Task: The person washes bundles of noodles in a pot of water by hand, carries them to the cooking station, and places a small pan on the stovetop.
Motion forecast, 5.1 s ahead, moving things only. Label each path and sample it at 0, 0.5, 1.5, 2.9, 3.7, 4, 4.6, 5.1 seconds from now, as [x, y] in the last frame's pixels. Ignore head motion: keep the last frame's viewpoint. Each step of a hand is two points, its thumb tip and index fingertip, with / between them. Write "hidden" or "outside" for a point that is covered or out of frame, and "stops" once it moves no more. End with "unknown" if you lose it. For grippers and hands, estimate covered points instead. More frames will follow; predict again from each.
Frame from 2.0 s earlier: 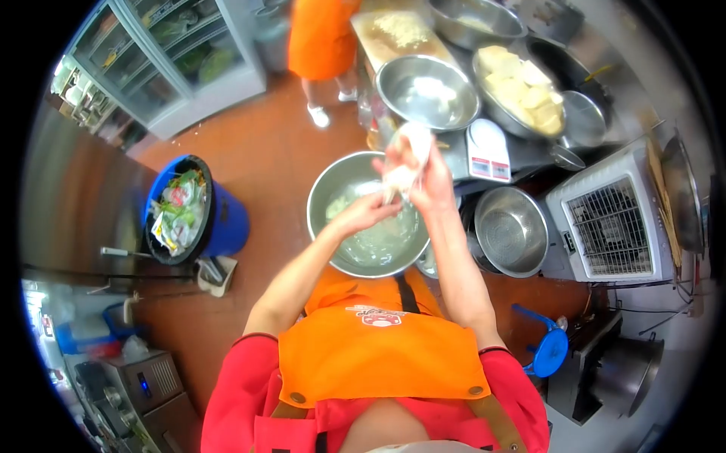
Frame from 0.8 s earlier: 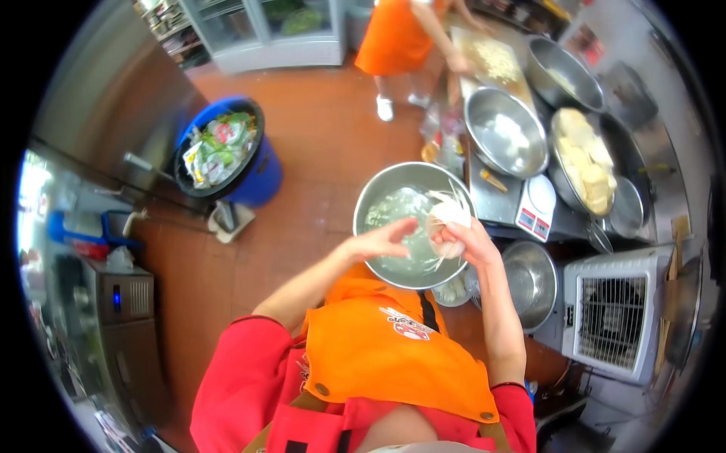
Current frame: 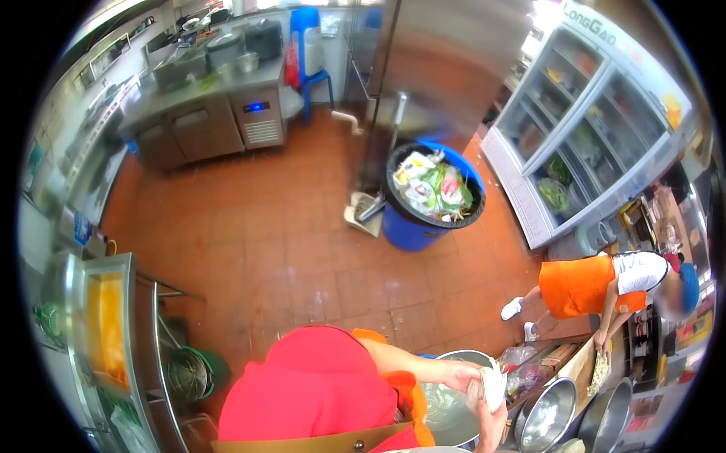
bundle of white noodles: [493, 387] [510, 391] [478, 386] [490, 400] [467, 439] [479, 430] [492, 439] [519, 452]
left hand: [488, 379]/[498, 380] [472, 379]/[473, 387] [484, 393]/[487, 392] [493, 413]/[495, 411] [426, 402]/[426, 400] [460, 413]/[454, 410] [487, 363]/[483, 368] [456, 343]/[454, 345]
right hand: [482, 402]/[490, 392] [513, 391]/[513, 385] [462, 403]/[475, 396] [478, 404]/[490, 401] [469, 433]/[468, 433] [478, 424]/[477, 421] [482, 438]/[483, 432] outside/[513, 446]

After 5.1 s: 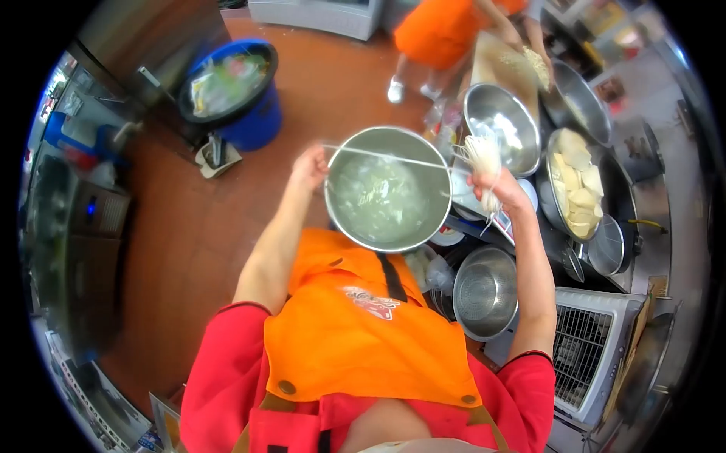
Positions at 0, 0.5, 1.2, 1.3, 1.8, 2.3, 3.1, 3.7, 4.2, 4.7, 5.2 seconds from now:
bundle of white noodles: [485, 170] [483, 151] [419, 165] [414, 169] [400, 166] [394, 193] [412, 189] [402, 203] [416, 177] [430, 171] [429, 205]
left hand: [319, 147]/[319, 150] [366, 194]/[363, 184] [391, 183]/[391, 188] [391, 188]/[390, 189] [391, 162]/[399, 161] [399, 175]/[397, 178] [409, 174]/[414, 175] [409, 174]/[407, 177] [414, 171]/[418, 175] [429, 202]/[425, 206] [426, 209]/[423, 208]
right hand: [476, 181]/[470, 170] [474, 166]/[471, 166] [430, 177]/[428, 175] [428, 181]/[424, 177] [415, 178]/[412, 166] [410, 206]/[408, 192] [414, 205]/[408, 198] [424, 208]/[414, 195] [431, 193]/[425, 173] [438, 193]/[444, 180] [425, 214]/[430, 198]

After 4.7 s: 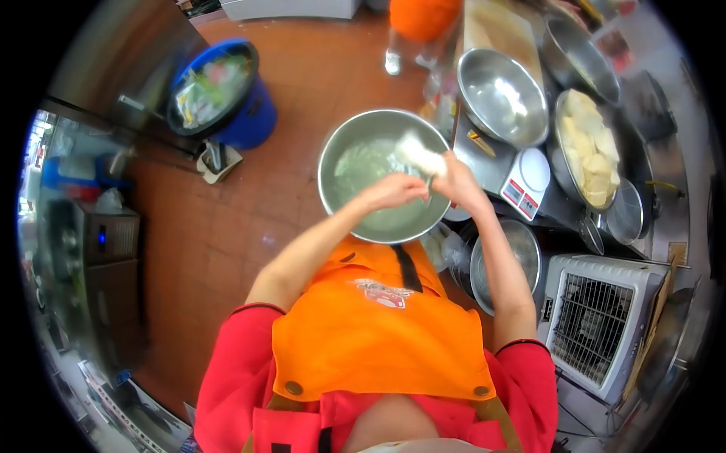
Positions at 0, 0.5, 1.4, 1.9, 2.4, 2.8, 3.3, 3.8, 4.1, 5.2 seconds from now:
bundle of white noodles: [423, 157] [427, 193] [517, 198] [538, 167] [544, 166] [544, 166] [533, 167] [485, 165] [429, 164] [523, 107]
left hand: [425, 192]/[422, 196] [423, 199]/[421, 198] [410, 187]/[408, 193] [359, 217]/[353, 200] [361, 223]/[358, 218] [380, 203]/[375, 202] [400, 175]/[394, 180] [413, 159]/[412, 171] [390, 146]/[391, 159] [362, 181]/[362, 174]
right hand: [434, 181]/[440, 165] [425, 202]/[429, 184] [519, 213]/[525, 198] [540, 181]/[546, 166] [550, 186]/[562, 162] [548, 183]/[561, 161] [539, 178]/[543, 163] [488, 181]/[480, 159] [439, 181]/[418, 162] [543, 141]/[504, 109]

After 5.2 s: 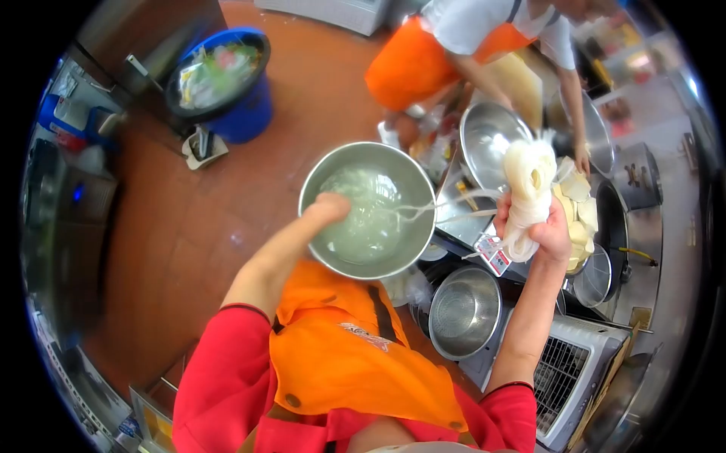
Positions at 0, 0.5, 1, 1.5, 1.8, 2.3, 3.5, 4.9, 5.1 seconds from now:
bundle of white noodles: [528, 195] [454, 184] [445, 220] [454, 250] [477, 244] [456, 265] [523, 232] [517, 227] [519, 228]
left hand: [343, 212]/[345, 204] [425, 214]/[426, 221] [446, 242]/[440, 244] [455, 246]/[450, 248] [461, 261]/[459, 262] [472, 256]/[468, 261] [407, 245]/[405, 253] [361, 249]/[357, 237] [361, 250]/[356, 247]
right hand: [538, 234]/[508, 191] [465, 206]/[465, 180] [453, 239]/[460, 225] [455, 261]/[461, 247] [476, 252]/[482, 240] [476, 282]/[475, 263] [524, 248]/[536, 231] [517, 243]/[530, 227] [519, 242]/[526, 231]

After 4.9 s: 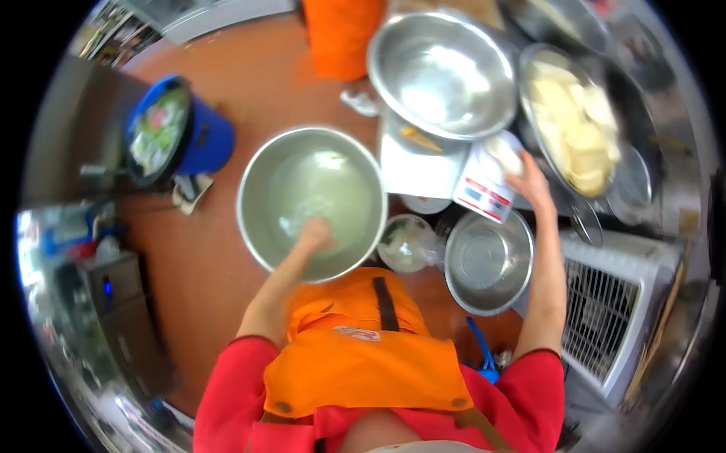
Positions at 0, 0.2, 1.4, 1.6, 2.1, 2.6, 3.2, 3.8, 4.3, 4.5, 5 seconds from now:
bundle of white noodles: [505, 156] [506, 157] [401, 196] [321, 198] [340, 142] [315, 193] [222, 196] [126, 379] [148, 424] [155, 441] [150, 444]
left hand: [333, 240]/[326, 229] [332, 242]/[328, 240] [299, 225]/[301, 221] [288, 212]/[294, 211] [258, 229]/[266, 232] [301, 208]/[306, 204] [229, 237]/[242, 233] [136, 388]/[139, 384] [145, 424]/[147, 423] [155, 441]/[154, 439] [173, 450]/[173, 448]
right hand: [510, 178]/[522, 151] [512, 177]/[519, 158] [409, 228]/[397, 187] [341, 227]/[315, 193] [352, 168]/[354, 146] [346, 201]/[329, 172] [259, 201]/[238, 174] [130, 376]/[123, 371] [141, 418]/[142, 422] [149, 437]/[153, 446] [147, 441]/[148, 442]

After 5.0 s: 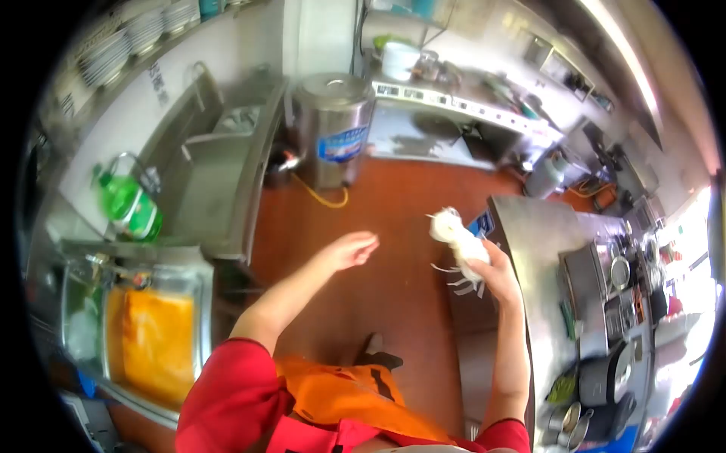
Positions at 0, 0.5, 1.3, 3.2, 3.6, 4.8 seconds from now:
bundle of white noodles: [462, 243] [455, 130] [434, 38] hidden hidden hidden
left hand: [373, 238]/[372, 245] [332, 273]/[331, 277] [394, 55]/[393, 60] unknown
right hand: [469, 261]/[471, 243] [459, 133]/[459, 130] [438, 41]/[438, 38] unknown

